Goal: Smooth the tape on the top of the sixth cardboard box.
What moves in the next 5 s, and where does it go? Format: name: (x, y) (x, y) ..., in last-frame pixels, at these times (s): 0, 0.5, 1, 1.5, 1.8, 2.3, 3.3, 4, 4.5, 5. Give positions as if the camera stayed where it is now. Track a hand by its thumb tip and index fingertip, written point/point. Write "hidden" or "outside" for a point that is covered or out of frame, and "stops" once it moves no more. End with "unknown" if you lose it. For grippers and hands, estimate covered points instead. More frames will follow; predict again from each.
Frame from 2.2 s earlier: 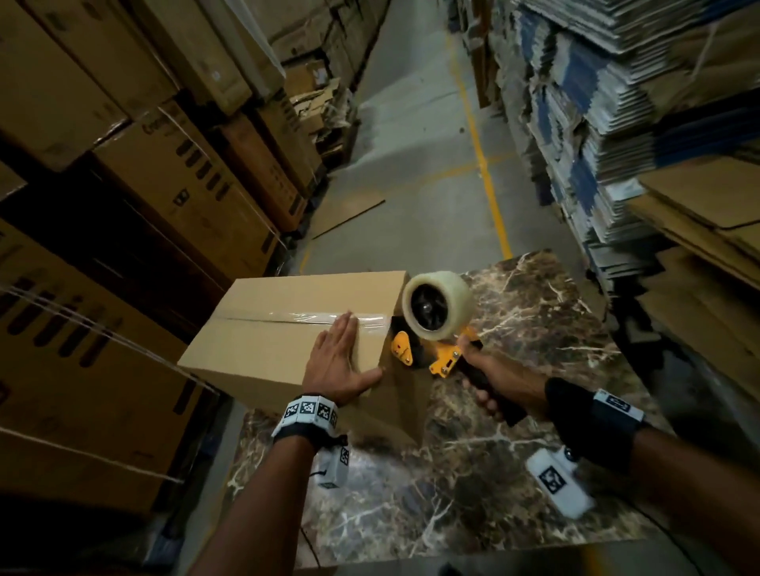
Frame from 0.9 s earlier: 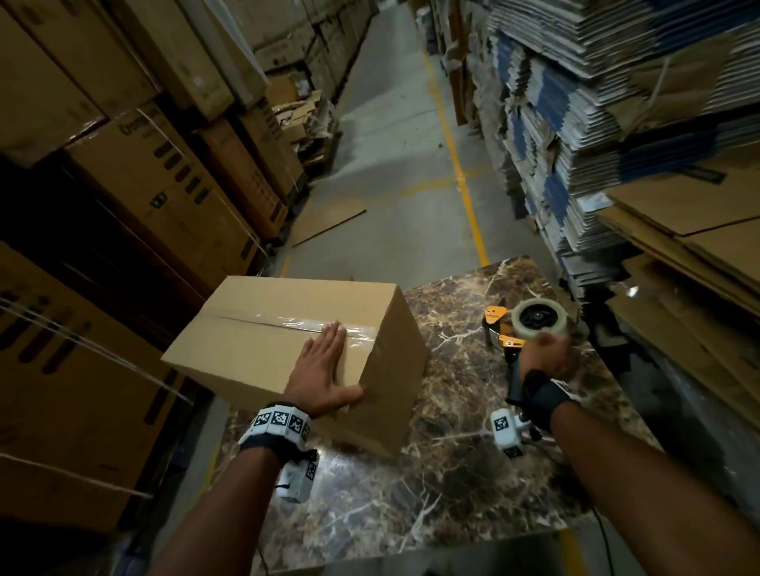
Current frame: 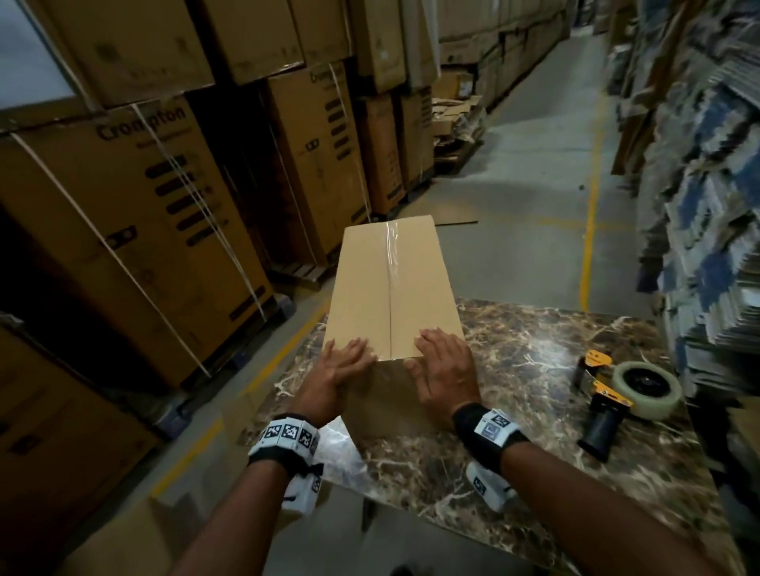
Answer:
brown cardboard box: (393, 318) (391, 320) (392, 320) (389, 321) (389, 318) (365, 304) (376, 317) (386, 313) stops
left hand: (342, 379)/(370, 347) (355, 359)/(361, 343) (392, 370)/(364, 353) (389, 380)/(362, 353) (366, 380)/(353, 343) (317, 355)/(319, 326) (286, 314)/(290, 301) (302, 302)/(294, 288) (322, 297)/(306, 282) (356, 294)/(354, 279)
right hand: (412, 359)/(417, 343) (397, 362)/(420, 344) (404, 384)/(421, 342) (421, 372)/(438, 330) (416, 375)/(436, 341) (372, 383)/(348, 348) (331, 317)/(335, 304) (349, 293)/(356, 280) (398, 284)/(407, 271) (399, 283)/(406, 270)

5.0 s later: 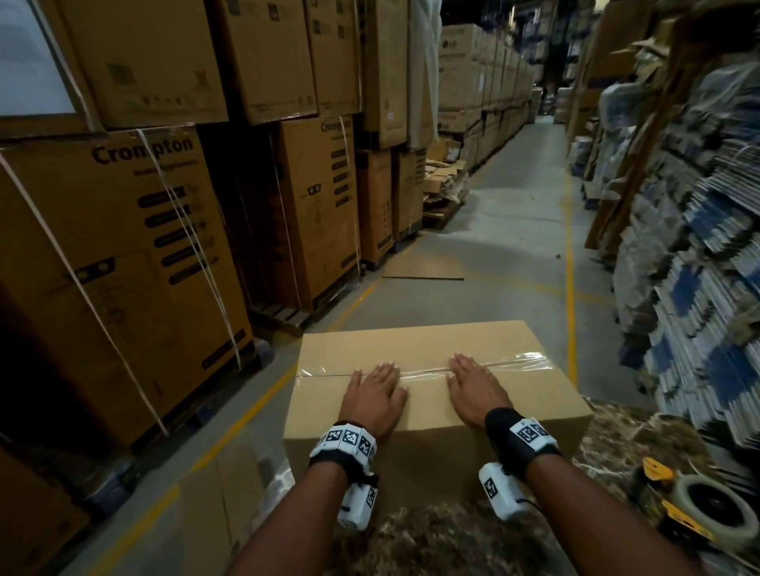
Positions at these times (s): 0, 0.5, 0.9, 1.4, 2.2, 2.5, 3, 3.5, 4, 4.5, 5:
brown cardboard box: (432, 407) (433, 414) (431, 415) (431, 414) (435, 407) (428, 395) (423, 394) (444, 399) (440, 395) (443, 396) (447, 396)
left hand: (405, 384)/(397, 361) (346, 376)/(317, 358) (391, 384)/(371, 360) (400, 384)/(380, 361) (426, 420)/(413, 373) (421, 400)/(409, 373) (515, 462)/(459, 390) (422, 468)/(423, 392) (415, 406)/(418, 379) (423, 396)/(422, 374) (447, 425)/(454, 399)
right hand: (451, 371)/(454, 353) (450, 379)/(457, 359) (440, 384)/(441, 363) (497, 376)/(498, 358) (549, 389)/(572, 426) (517, 431)/(531, 445) (541, 385)/(553, 386) (499, 412)/(523, 420) (447, 407)/(441, 383) (480, 415)/(482, 429) (491, 413)/(479, 391)

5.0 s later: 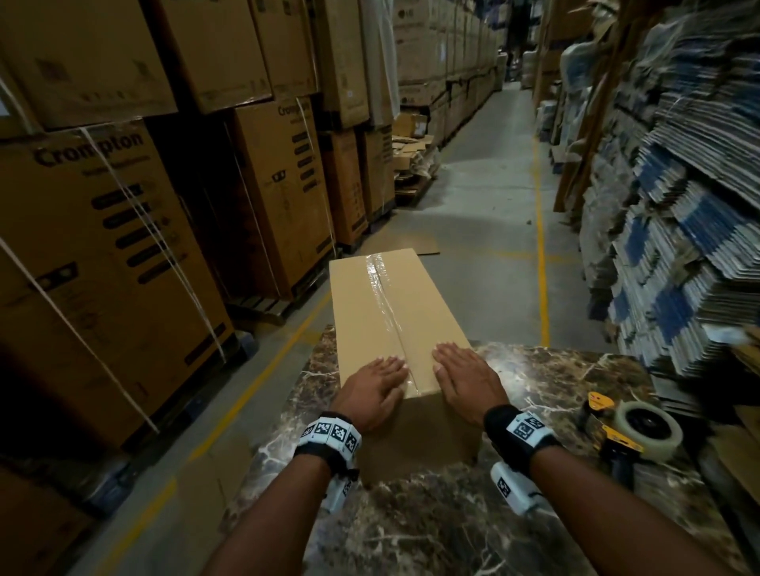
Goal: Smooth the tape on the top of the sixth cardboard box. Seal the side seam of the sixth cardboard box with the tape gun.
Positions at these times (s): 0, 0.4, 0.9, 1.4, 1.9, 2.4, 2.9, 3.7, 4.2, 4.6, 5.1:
brown cardboard box: (401, 354) (403, 354) (404, 353) (402, 352) (407, 354) (415, 359) (414, 362) (453, 363) (444, 373) (428, 367) (428, 367)
orange and black tape gun with clear tape roll: (627, 435) (627, 435) (627, 435) (627, 435) (627, 435) (627, 435) (636, 440) (628, 399) (503, 326) (441, 324) (427, 306)
left hand: (402, 379)/(409, 356) (399, 400)/(408, 382) (394, 382)/(392, 371) (414, 408)/(393, 392) (393, 424)/(388, 371) (417, 388)/(399, 396) (499, 377)/(444, 358) (497, 421)/(463, 391) (396, 350)/(402, 357) (374, 305)/(393, 327) (360, 318)/(376, 317)
right hand: (438, 363)/(433, 347) (432, 370)/(433, 348) (416, 399)/(433, 358) (424, 409)/(431, 348) (460, 396)/(470, 358) (611, 433)/(636, 455) (626, 443)/(600, 448) (639, 405)/(598, 424) (529, 331)/(501, 375) (459, 331)/(435, 374) (448, 312)/(424, 354)

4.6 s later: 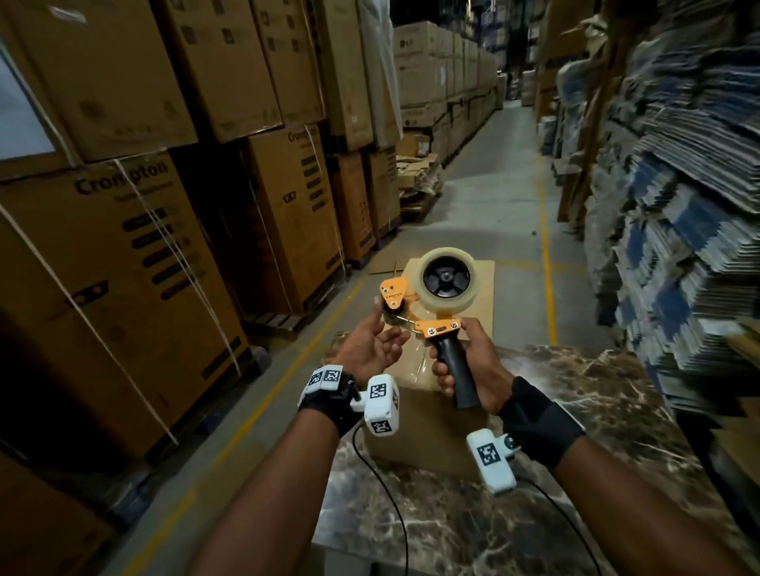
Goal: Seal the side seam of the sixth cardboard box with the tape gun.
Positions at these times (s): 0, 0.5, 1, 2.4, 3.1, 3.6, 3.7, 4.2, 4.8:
orange and black tape gun with clear tape roll: (437, 312) (424, 297) (419, 302) (426, 357) (428, 362) (426, 363) (430, 362) (432, 364) (529, 384)
left hand: (377, 299)/(396, 320) (366, 312)/(381, 311) (365, 325)/(370, 321) (348, 366)/(337, 351) (350, 376)/(348, 373) (365, 365)/(357, 392) (365, 365)/(359, 388) (360, 366)/(357, 373) (364, 363)/(358, 372)
right hand: (453, 318)/(433, 356) (443, 301)/(424, 340) (444, 301)/(428, 343) (461, 355)/(479, 392) (458, 363)/(484, 393) (460, 370)/(486, 398) (460, 369)/(489, 402) (462, 367)/(484, 401) (567, 386)/(585, 423)

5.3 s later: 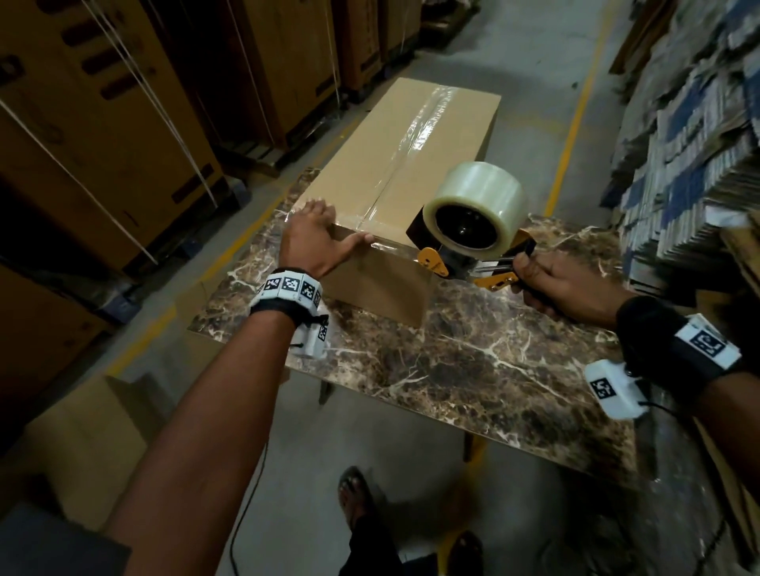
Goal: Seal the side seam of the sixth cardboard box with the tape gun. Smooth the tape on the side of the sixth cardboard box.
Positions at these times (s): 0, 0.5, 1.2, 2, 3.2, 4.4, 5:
brown cardboard box: (394, 197) (402, 197) (406, 182) (411, 181) (405, 179) (393, 181) (391, 181)
orange and black tape gun with clear tape roll: (476, 241) (516, 264) (523, 250) (577, 292) (566, 305) stops
left hand: (373, 233)/(326, 228) (373, 230)/(327, 226) (398, 227)/(347, 243) (398, 225)/(348, 242) (400, 226)/(347, 235) (386, 234)/(341, 241) (358, 235)/(341, 237)
right hand: (516, 253)/(518, 293) (559, 277)/(553, 322) (539, 239)/(521, 295) (591, 298)/(551, 312) (465, 246)/(471, 216) (437, 241)/(461, 207) (402, 228)/(410, 224)

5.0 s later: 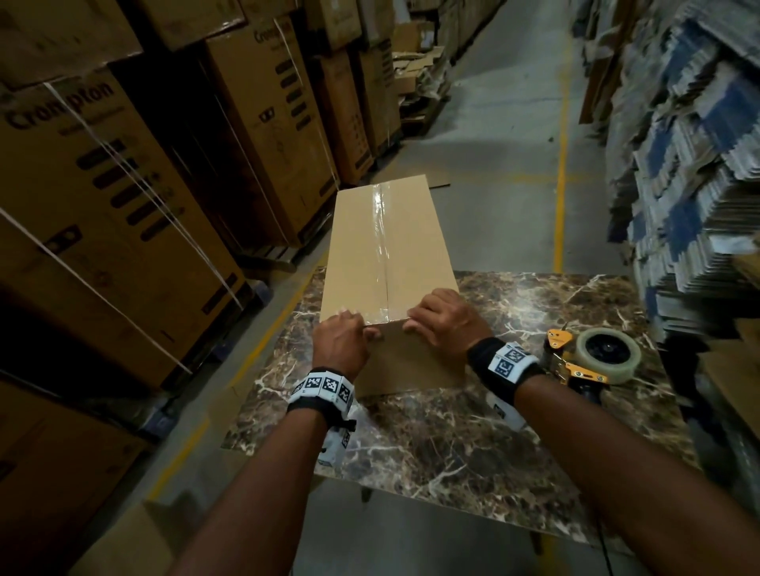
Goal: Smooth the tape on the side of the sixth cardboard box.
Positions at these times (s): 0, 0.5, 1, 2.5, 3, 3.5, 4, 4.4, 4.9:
left hand: (369, 334)/(353, 338) (379, 333)/(359, 325) (400, 325)/(401, 320) (330, 322)/(340, 333) (327, 335)/(328, 332) (327, 312)/(320, 336) (324, 320)/(324, 331) stops
right hand: (408, 322)/(415, 316) (451, 315)/(454, 309) (453, 316)/(454, 311) (455, 319)/(455, 310) (453, 319)/(453, 310) (410, 323)/(412, 309) (372, 339)/(358, 322) (425, 319)/(431, 310) (456, 321)/(462, 308)

